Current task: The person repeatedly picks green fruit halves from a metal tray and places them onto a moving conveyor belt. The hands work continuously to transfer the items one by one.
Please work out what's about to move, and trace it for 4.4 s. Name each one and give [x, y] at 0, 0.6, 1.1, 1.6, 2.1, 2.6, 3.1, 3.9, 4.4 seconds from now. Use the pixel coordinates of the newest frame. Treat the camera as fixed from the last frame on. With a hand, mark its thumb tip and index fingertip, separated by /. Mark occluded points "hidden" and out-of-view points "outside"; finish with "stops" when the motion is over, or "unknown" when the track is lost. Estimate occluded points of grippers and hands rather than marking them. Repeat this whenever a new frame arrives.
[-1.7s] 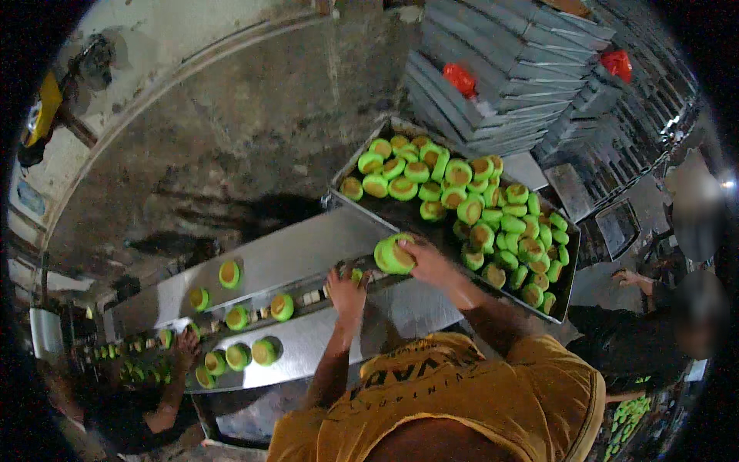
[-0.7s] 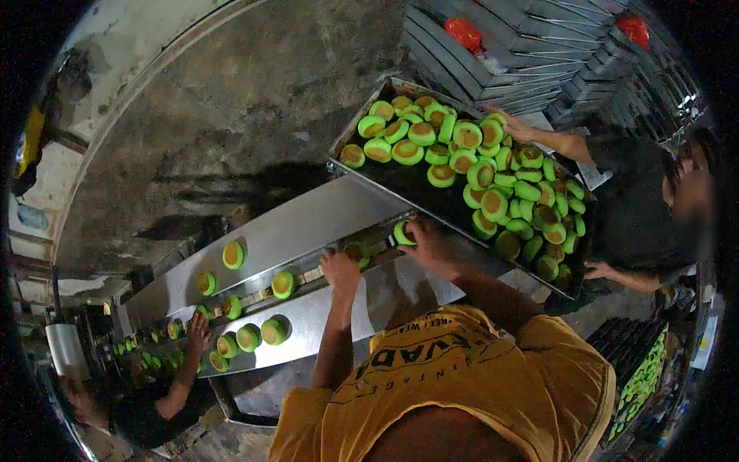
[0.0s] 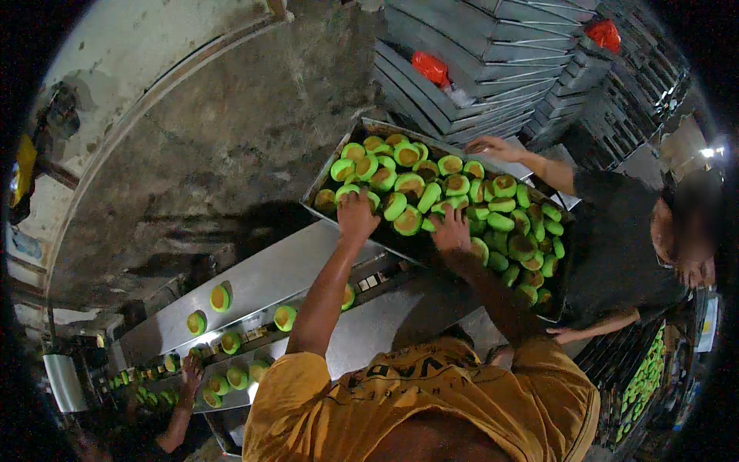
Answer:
green round half with brown center: [348, 195] [345, 290] [307, 316] [307, 316] [307, 316] [307, 316] [307, 316] hidden hidden
green round half with brown center: [447, 208] [375, 300] [239, 361] [239, 361] [239, 361] [239, 361] [239, 361] [239, 361] hidden
green round half with brown center: hidden [389, 230] [389, 230] [381, 235] [376, 276] [277, 332] stops
green round half with brown center: hidden hidden [418, 205] [403, 191] [406, 226] [338, 320] [364, 279] [307, 309] [307, 309]
green round half with brown center: hidden hidden hidden hidden hidden [389, 293] [408, 298] [355, 291] [355, 291]
green round half with brown center: hidden hidden hidden hidden [367, 214] [367, 214] [367, 214] [368, 216] [390, 270]
left hand: [373, 216]/[359, 191] [361, 293]/[348, 274] [353, 271]/[341, 253] [381, 243]/[366, 231] [379, 271]/[367, 264] [350, 326]/[338, 309] [375, 292]/[362, 275] [365, 224]/[354, 205] [398, 283]/[387, 267]
right hand: [435, 231]/[437, 211] [402, 283]/[396, 265] [401, 257]/[393, 247] [400, 201]/[407, 174] [405, 226]/[411, 211] [394, 312]/[382, 289] [412, 319]/[406, 298] [399, 235]/[393, 222] [400, 226]/[403, 200]

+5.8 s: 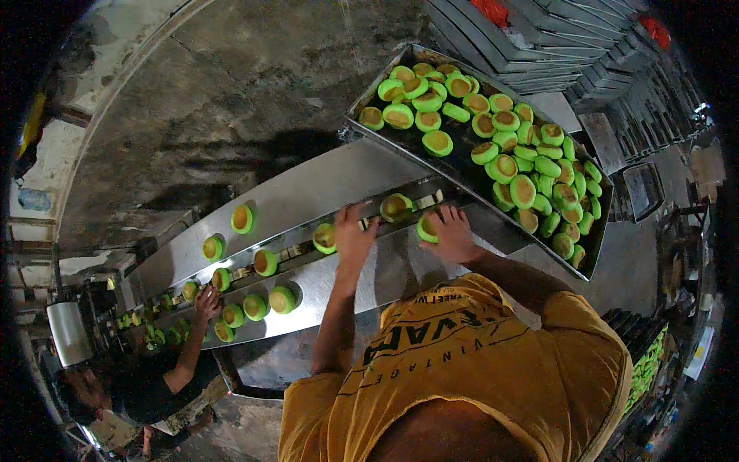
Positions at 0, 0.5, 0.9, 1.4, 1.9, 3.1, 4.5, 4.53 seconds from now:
green round half with brown center: [396, 208] [365, 221] [326, 241] [326, 241] [326, 241] hidden hidden hidden
green round half with brown center: [430, 226] [420, 207] [390, 216] [350, 228] [350, 228] [350, 228] hidden hidden
green round half with brown center: [436, 143] [436, 143] [438, 142] [419, 196] [379, 211] [379, 211] hidden hidden
green round half with brown center: hidden [485, 154] [490, 134] [490, 158] [406, 232] [227, 276] stops
green round half with brown center: hidden hidden hidden hidden [533, 186] [413, 202] [272, 260] [272, 260]
green round half with brown center: hidden hidden hidden hidden hidden [489, 183] [355, 222] [352, 222]
left hand: [376, 223]/[359, 203] [379, 220]/[360, 203] [438, 153]/[431, 134] [423, 209]/[409, 190] [408, 229]/[401, 216] [414, 221]/[403, 200] [362, 232]/[352, 208] [359, 233]/[349, 210]
right hand: [427, 242]/[428, 212] [420, 211]/[419, 196] [483, 148]/[487, 133] [481, 165]/[492, 145] [486, 187]/[495, 169] [484, 184]/[494, 166] [411, 217]/[410, 203] [410, 217]/[409, 206]

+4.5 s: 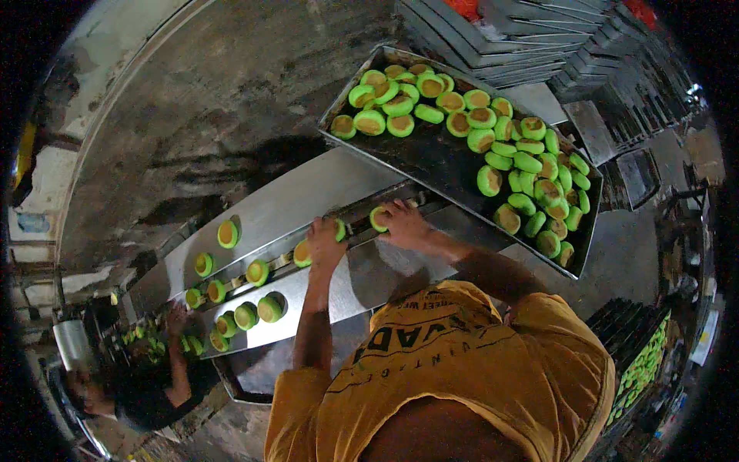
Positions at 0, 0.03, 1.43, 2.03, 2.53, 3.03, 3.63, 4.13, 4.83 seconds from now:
green round half with brown center: [381, 218] [380, 218] [270, 261] [270, 261] [270, 261] [270, 261] hidden hidden hidden
green round half with brown center: [369, 121] [369, 121] [375, 112] [393, 204] [228, 280] [228, 280] [228, 280] [228, 280] hidden
green round half with brown center: hidden hidden [532, 113] [441, 128] [380, 202] [367, 220] [278, 255] stops
green round half with brown center: hidden hidden hidden hidden [441, 162] [303, 199] [376, 216] [211, 295] [211, 295]
green round half with brown center: hidden hidden hidden hidden hidden hidden [391, 178] [375, 207] [205, 297]
green round half with brown center: hidden hidden hidden hidden hidden hidden [398, 151] [414, 147] [388, 207]
left hand: [342, 240]/[331, 217] [339, 241]/[328, 219] [367, 135]/[355, 120] [407, 222]/[393, 199] [394, 197]/[382, 186] [379, 223]/[371, 208] [384, 216]/[371, 207] [377, 205]/[376, 199] [373, 199]/[373, 197]
right hand: [386, 223]/[384, 210] [385, 224]/[383, 213] [526, 120]/[538, 122] [442, 158]/[451, 134] [460, 178]/[464, 158] [422, 170]/[431, 157] [411, 155]/[405, 135] [410, 154]/[414, 134] [425, 178]/[410, 154]

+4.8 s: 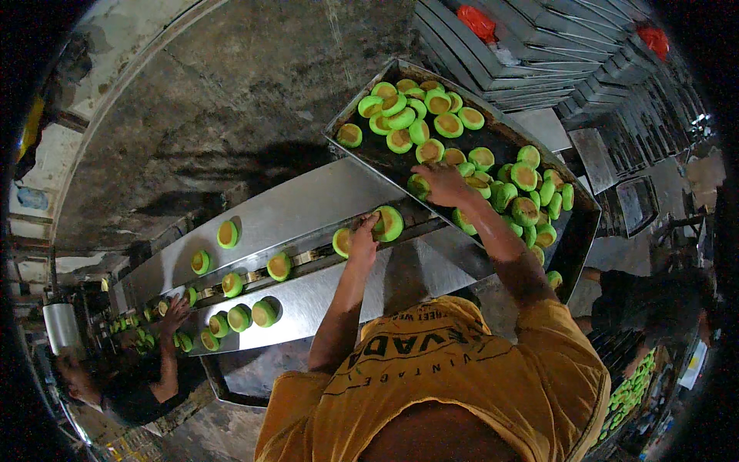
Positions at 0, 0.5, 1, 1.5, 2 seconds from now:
green round half with brown center: [387, 223] [368, 231] [315, 252] stops
green round half with brown center: [430, 151] [432, 151] [374, 221] [343, 241] [283, 269]
green round half with brown center: hidden hidden [453, 169] [446, 169] [412, 199]
left hand: [372, 213]/[372, 211] [365, 229]/[354, 214] [377, 224]/[371, 214] [349, 237]/[333, 225] [412, 235]/[388, 193]
right hand: [426, 196]/[413, 171] [450, 158]/[451, 132] [453, 148]/[457, 137] [441, 165]/[456, 143] [413, 203]/[417, 175]

